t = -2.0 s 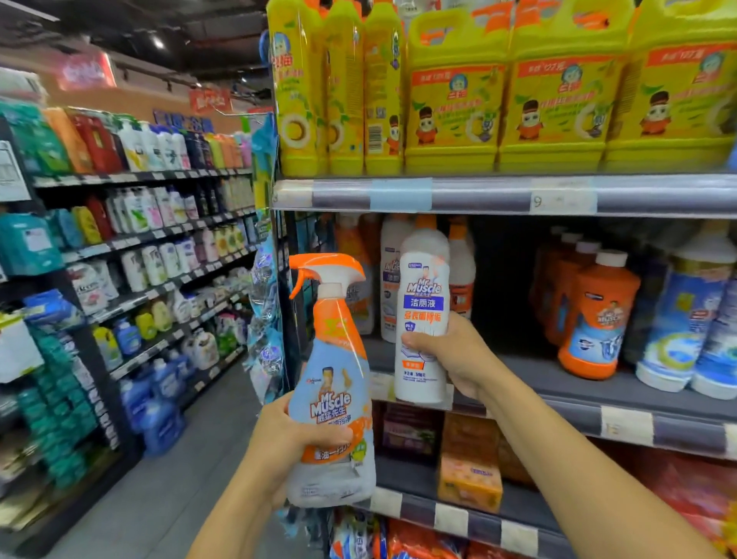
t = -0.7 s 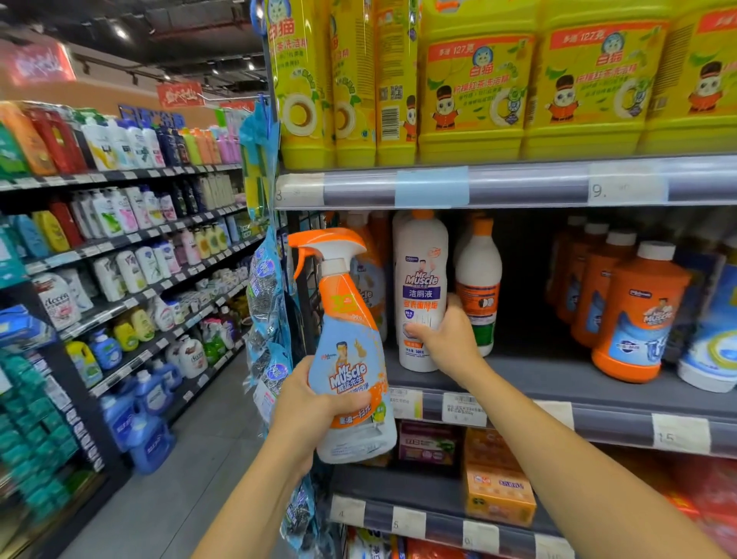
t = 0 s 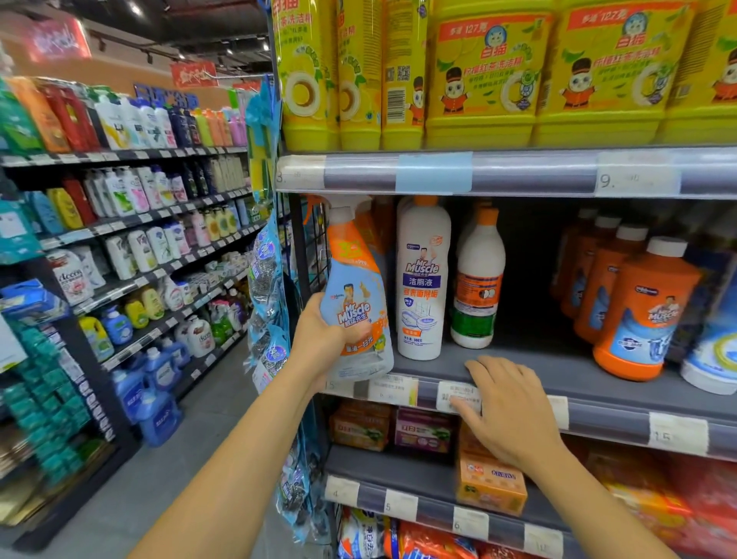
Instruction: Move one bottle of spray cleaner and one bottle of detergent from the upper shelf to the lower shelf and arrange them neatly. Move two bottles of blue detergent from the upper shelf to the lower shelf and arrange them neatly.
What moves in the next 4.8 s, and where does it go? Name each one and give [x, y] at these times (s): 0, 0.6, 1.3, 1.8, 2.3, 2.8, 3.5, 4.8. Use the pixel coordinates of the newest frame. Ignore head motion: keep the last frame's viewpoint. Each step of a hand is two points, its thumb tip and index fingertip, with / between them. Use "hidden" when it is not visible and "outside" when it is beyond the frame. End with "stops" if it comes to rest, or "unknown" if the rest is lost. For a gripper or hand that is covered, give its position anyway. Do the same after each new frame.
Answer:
orange and blue Mr Muscle spray bottle: [352, 294] [354, 289] [359, 281] [356, 280] [358, 276] [360, 286] stops
left hand: [369, 327]/[346, 299] [365, 318]/[352, 286] [368, 317]/[354, 285] [364, 325]/[333, 288] [389, 328]/[330, 277] [406, 354]/[372, 326] [715, 506]/[653, 426] outside
right hand: [457, 396]/[472, 370] [456, 396]/[472, 369] [455, 397]/[472, 370] [455, 397]/[471, 369] [454, 397]/[470, 368] [472, 395]/[474, 356] outside unknown

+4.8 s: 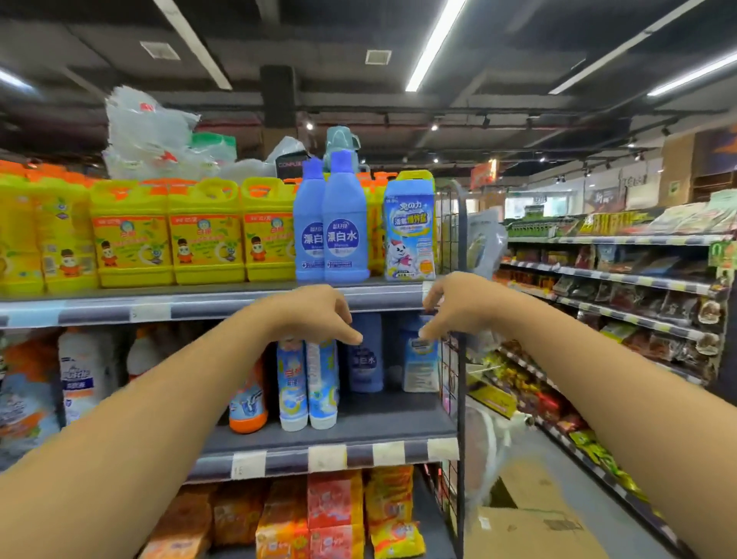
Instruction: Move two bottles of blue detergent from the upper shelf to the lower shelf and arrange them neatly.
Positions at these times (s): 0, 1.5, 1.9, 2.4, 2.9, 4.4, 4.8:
blue bleach bottle: [344, 221] [349, 219] [358, 201] [380, 269] [398, 419] [362, 387] [364, 380]
blue oxygen detergent tub with rabbit label: [410, 231] [408, 230] [415, 214] [459, 253] [519, 407] [415, 367] [417, 367]
left hand: [361, 338]/[348, 332] [375, 233]/[334, 230] [382, 223]/[347, 204] [415, 301]/[393, 275] [440, 453]/[399, 415] [387, 399]/[366, 382] [387, 394]/[370, 378]
right hand: [416, 333]/[429, 314] [391, 249]/[403, 239] [395, 228]/[423, 213] [436, 282]/[438, 268] [494, 442]/[490, 405] [398, 383]/[421, 362] [407, 392]/[421, 368]

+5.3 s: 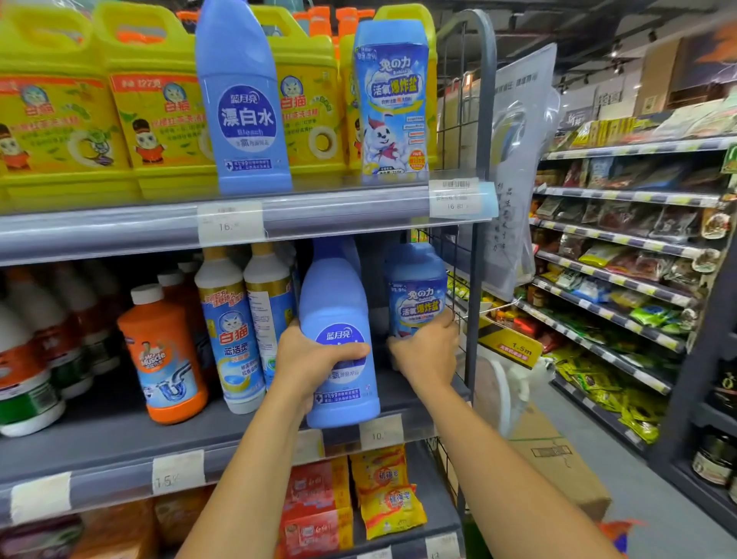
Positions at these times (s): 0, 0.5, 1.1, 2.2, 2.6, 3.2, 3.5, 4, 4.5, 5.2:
blue bleach bottle: [337, 334] [350, 314] [355, 310] [351, 299] [345, 293] [350, 295] stops
left hand: [371, 350]/[334, 330] [376, 326]/[340, 307] [375, 333]/[343, 306] [376, 349]/[312, 326] [371, 339]/[310, 318] [385, 372]/[346, 365] [395, 426]/[379, 392] [317, 248]/[300, 237] [263, 152]/[229, 121] [293, 131]/[257, 126]
right hand: [388, 339]/[443, 311] [402, 342]/[436, 319] [401, 405]/[413, 375] [399, 407]/[409, 369] [399, 408]/[409, 370] [398, 407]/[410, 372] [411, 411]/[414, 384] [402, 250]/[401, 212] [397, 146]/[419, 127] [364, 132]/[380, 128]

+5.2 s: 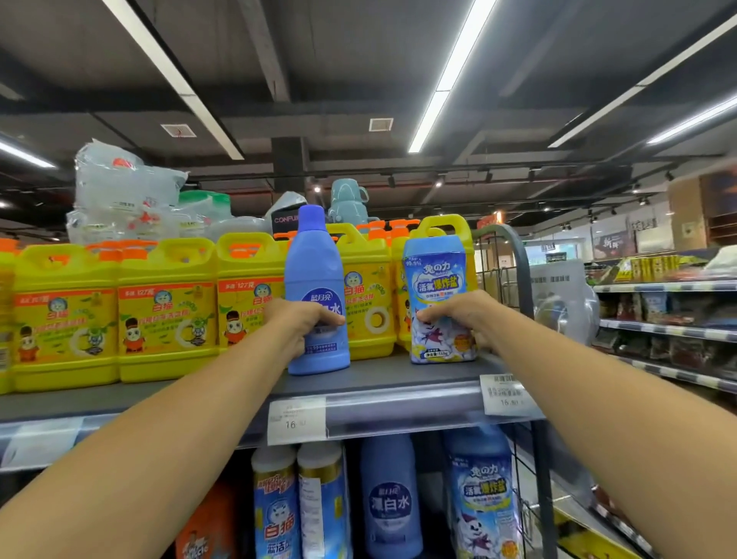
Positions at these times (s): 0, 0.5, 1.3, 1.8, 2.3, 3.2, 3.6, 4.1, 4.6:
blue bleach bottle: [316, 294] [317, 246] outside outside outside outside [386, 519] [392, 513] [392, 508]
blue oxygen detergent tub with rabbit label: [439, 300] [437, 259] outside outside [510, 547] [484, 518] stops
left hand: [352, 320]/[322, 311] [361, 282]/[331, 262] outside outside outside outside outside/[378, 516] outside/[388, 529] outside/[369, 557]
right hand: [413, 321]/[427, 312] [410, 278]/[434, 263] outside outside outside/[497, 524] outside/[491, 514] outside/[502, 531] outside outside

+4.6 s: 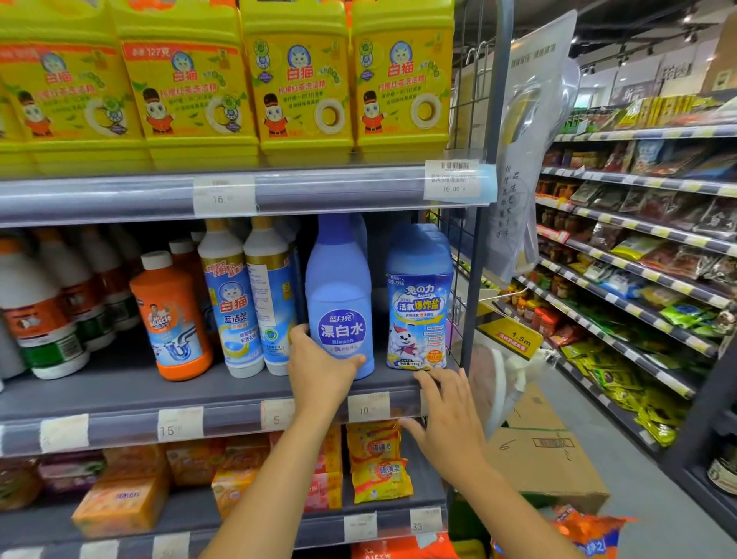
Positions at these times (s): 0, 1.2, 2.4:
left hand: [367, 356]/[317, 329] [365, 349]/[316, 345] [368, 343]/[321, 342]
right hand: [398, 425]/[417, 376] [396, 422]/[418, 377] [395, 389]/[411, 364]

